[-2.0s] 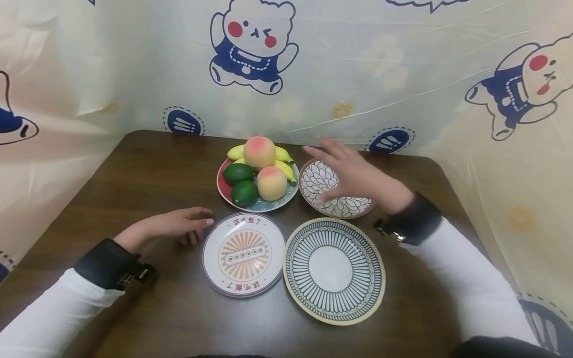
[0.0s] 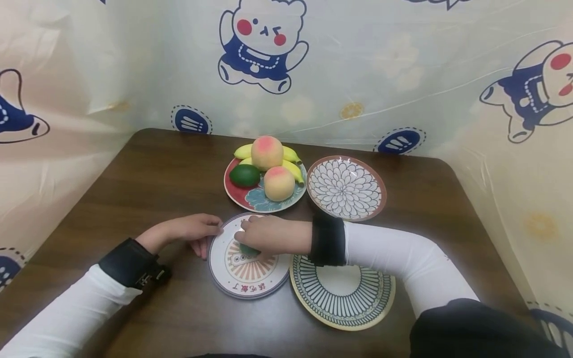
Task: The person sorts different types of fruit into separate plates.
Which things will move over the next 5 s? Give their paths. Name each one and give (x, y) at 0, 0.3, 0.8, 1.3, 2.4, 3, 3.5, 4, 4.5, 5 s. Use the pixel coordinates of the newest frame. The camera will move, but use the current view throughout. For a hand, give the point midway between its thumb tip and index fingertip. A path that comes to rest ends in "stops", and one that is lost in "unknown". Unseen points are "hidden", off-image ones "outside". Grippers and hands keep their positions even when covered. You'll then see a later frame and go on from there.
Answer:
green avocado: (251, 246) (250, 247) (266, 265) stops
green avocado: (244, 176) (244, 176) (242, 180) (239, 184) (240, 236) (245, 232) stops
left hand: (220, 237) (219, 237) (219, 238) (220, 237) (220, 237) (220, 238) (220, 239) (215, 215) (276, 140) (276, 151)
right hand: (246, 253) (236, 249) (230, 180) (235, 188) (234, 243) (253, 236) (394, 275) (378, 282) stops

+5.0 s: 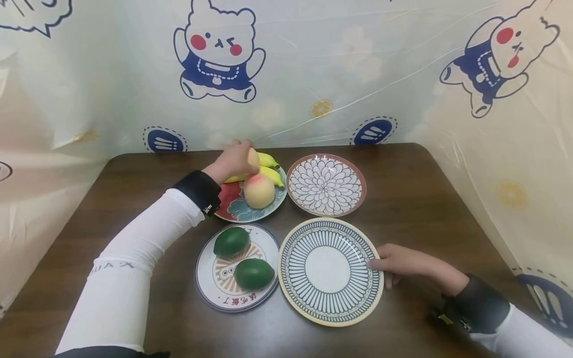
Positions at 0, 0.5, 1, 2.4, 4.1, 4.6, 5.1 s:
peach: (246, 161) (288, 129) (333, 209) (315, 240) stops
peach: (259, 191) (259, 191) (259, 191) (259, 191) (359, 284) (332, 286) (331, 288)
left hand: (251, 158) (294, 135) (340, 219) (315, 215) (360, 300) (335, 298) (340, 297)

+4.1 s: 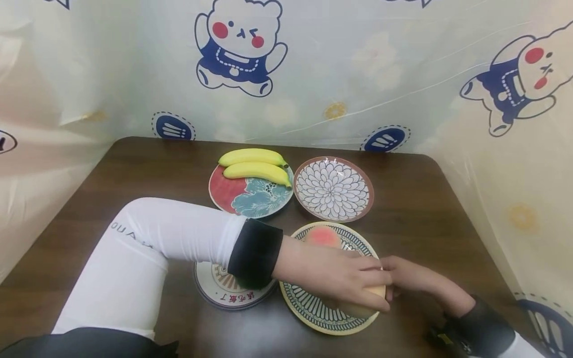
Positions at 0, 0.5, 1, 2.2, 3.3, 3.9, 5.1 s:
peach: (365, 293) (335, 293) stops
yellow banana: (252, 155) (252, 155) (252, 155) (256, 156) (304, 137) (336, 172) (332, 177)
left hand: (367, 311) (339, 306) (344, 305) (251, 153) (293, 144) (326, 174) (254, 179)
right hand: (370, 284) (366, 280) (366, 280) (359, 194) stops

